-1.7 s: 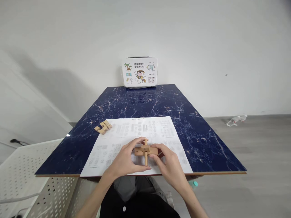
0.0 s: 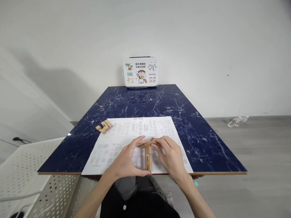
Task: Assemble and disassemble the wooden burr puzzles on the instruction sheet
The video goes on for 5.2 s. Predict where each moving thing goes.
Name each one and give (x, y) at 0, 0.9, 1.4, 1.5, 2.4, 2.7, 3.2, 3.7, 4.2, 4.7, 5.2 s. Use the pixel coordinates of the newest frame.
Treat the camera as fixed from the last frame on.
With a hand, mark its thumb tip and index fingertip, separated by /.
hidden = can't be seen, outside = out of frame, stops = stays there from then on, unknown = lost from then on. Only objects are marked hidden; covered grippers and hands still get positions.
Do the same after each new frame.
flat brown wooden puzzle slat with side notch: hidden (161, 143) (161, 143) (161, 143) (150, 141) (146, 141) (111, 143) (100, 142) stops
flat brown wooden puzzle slat with closed slot: (148, 144) (157, 136) (169, 130) (167, 135) (152, 135) (147, 135) (111, 138) (102, 137) stops
flat brown wooden puzzle slat with side notch: (148, 157) (154, 152) (157, 157) (159, 156) hidden hidden (106, 149) (93, 147) stops
left hand: (149, 174)/(145, 136) (156, 138)/(159, 150) (158, 158)/(155, 170) (157, 152)/(154, 162) (176, 155)/(176, 140) (151, 148)/(152, 138) (116, 148)/(117, 137) (98, 148)/(97, 140) (99, 153)/(93, 151) (98, 151)/(91, 150) (92, 150)/(84, 143)
right hand: (154, 144)/(152, 144) (166, 140)/(163, 139) (173, 131)/(173, 134) (173, 134)/(172, 138) (174, 137)/(172, 134) (172, 139)/(172, 135) (171, 140)/(171, 136) (172, 140)/(171, 137) (164, 151)/(161, 150) stops

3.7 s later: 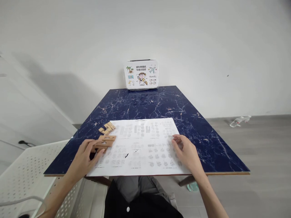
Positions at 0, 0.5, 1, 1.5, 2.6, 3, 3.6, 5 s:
pale notched wooden puzzle block: (104, 131) (104, 131) (104, 131) (104, 131) (106, 130) (108, 128) (104, 127) (146, 151)
pale notched wooden puzzle block: (108, 128) (108, 128) (108, 128) (108, 128) (109, 128) (110, 126) (107, 126) (152, 151)
pale notched wooden puzzle block: (111, 125) (111, 125) (111, 125) (111, 125) (112, 126) (112, 125) (110, 125) (157, 151)
left hand: (102, 149)/(101, 141) (103, 154)/(97, 153) (102, 153)/(96, 151) (96, 151)/(88, 145) (116, 131)/(105, 121) (118, 129)/(113, 120) (114, 128)/(111, 120) (153, 167)/(151, 140)
right hand: (174, 140)/(173, 138) (166, 151)/(163, 151) (168, 151)/(165, 152) (168, 152)/(165, 152) (167, 152)/(164, 152) (168, 152)/(165, 152) (168, 153)/(165, 153) (165, 153)/(164, 148)

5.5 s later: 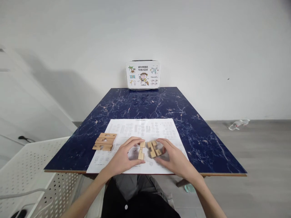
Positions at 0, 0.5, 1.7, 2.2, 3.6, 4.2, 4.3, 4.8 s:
pale notched wooden puzzle block: (141, 151) (139, 147) (142, 145) (142, 147) (136, 140) (133, 142) (133, 142) (136, 143)
pale notched wooden puzzle block: (157, 148) (156, 147) (143, 145) (141, 150) (139, 138) (136, 144) (136, 144) (139, 148)
left hand: (144, 161)/(145, 142) (143, 156)/(140, 139) (146, 154)/(142, 138) (144, 156)/(142, 138) (135, 142)/(137, 135) (134, 139)/(134, 136) (134, 138)/(135, 137) (137, 143)/(140, 138)
right hand: (158, 157)/(154, 141) (159, 153)/(157, 150) (150, 149)/(145, 143) (149, 154)/(143, 149) (142, 149)/(138, 146) (153, 153)/(155, 147) (152, 153)/(153, 149) (156, 148)/(154, 148)

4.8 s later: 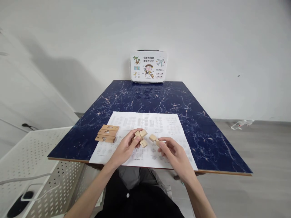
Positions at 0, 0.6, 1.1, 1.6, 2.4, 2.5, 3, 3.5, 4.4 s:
pale notched wooden puzzle block: (140, 136) (143, 142) (145, 143) (155, 139) (149, 147) (148, 147) (149, 146) (175, 123) (175, 121)
pale notched wooden puzzle block: (155, 140) (148, 147) (149, 144) (158, 142) (148, 144) (146, 146) (148, 146) (174, 122) (175, 123)
pale notched wooden puzzle block: (142, 141) (144, 149) (145, 150) (156, 147) (147, 143) (145, 146) (147, 146) (174, 123) (175, 122)
left hand: (141, 136)/(143, 131) (144, 143)/(146, 137) (144, 141)/(148, 135) (153, 142)/(155, 132) (153, 158)/(152, 137) (152, 158)/(152, 137) (151, 157)/(151, 132) (146, 144)/(148, 136) (98, 145)/(99, 137)
right hand: (160, 142)/(158, 142) (147, 144)/(144, 144) (149, 148)/(147, 140) (161, 141)/(156, 135) (157, 143)/(152, 142) (155, 143)/(152, 147) (155, 140)/(161, 153) (175, 125)/(174, 138) (169, 139)/(167, 135)

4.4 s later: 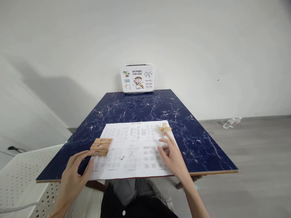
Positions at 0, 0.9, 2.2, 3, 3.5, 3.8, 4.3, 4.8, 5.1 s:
flat brown wooden puzzle slat with side notch: (100, 147) (112, 148) (136, 149) (136, 149) hidden hidden hidden hidden hidden
flat brown wooden puzzle slat with closed slot: (103, 141) (113, 142) (135, 142) (125, 143) (126, 143) (129, 145) (131, 145) (132, 148) (133, 149)
flat brown wooden puzzle slat with side notch: (98, 153) (113, 153) (142, 155) (144, 154) (136, 148) (139, 150) (138, 151) (133, 148) (133, 146)
left hand: (93, 160)/(94, 152) (119, 156)/(117, 140) (137, 143)/(136, 147) (127, 146)/(131, 149) (127, 149)/(129, 141) (130, 152)/(132, 140) (130, 154)/(132, 140) (130, 155)/(135, 143) (131, 156)/(135, 147)
right hand: (161, 147)/(160, 142) (160, 150)/(159, 146) (157, 151)/(155, 149) (148, 155)/(148, 157) (138, 150)/(137, 153) (139, 150)/(138, 155) (136, 152)/(133, 158) stops

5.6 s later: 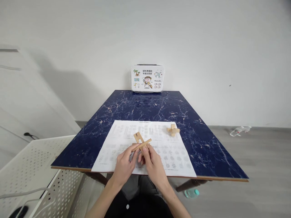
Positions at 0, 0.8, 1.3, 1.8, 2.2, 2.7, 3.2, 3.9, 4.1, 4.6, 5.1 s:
flat brown wooden puzzle slat with side notch: hidden (140, 147) (136, 144) (150, 147) (155, 144) (157, 144) (157, 144) (159, 144) (160, 143) (164, 145) (162, 146)
flat brown wooden puzzle slat with closed slot: (142, 145) (159, 142) (159, 141) (161, 141) (162, 140) (161, 141) (160, 143) (160, 146) (160, 145) (163, 147) (161, 148)
flat brown wooden puzzle slat with side notch: (141, 143) (158, 140) (158, 140) (159, 139) (160, 139) (161, 141) (161, 142) (158, 144) (158, 143) (162, 143) (158, 145)
left hand: (138, 151)/(139, 145) (139, 149)/(137, 148) (134, 140)/(133, 144) (152, 138)/(152, 141) (159, 136)/(160, 140) (164, 137)/(164, 141) (165, 137)/(163, 142) (162, 139)/(162, 135) (162, 137)/(160, 132) (160, 143)/(165, 136) (157, 146)/(163, 139)
right hand: (144, 147)/(140, 155) (161, 144)/(157, 152) (161, 143)/(158, 151) (163, 142)/(160, 150) (164, 141)/(162, 150) (164, 142)/(163, 150) (163, 143)/(163, 151) (163, 145)/(165, 156) (164, 145)/(172, 161) (166, 147)/(172, 160) (165, 146)/(169, 161)

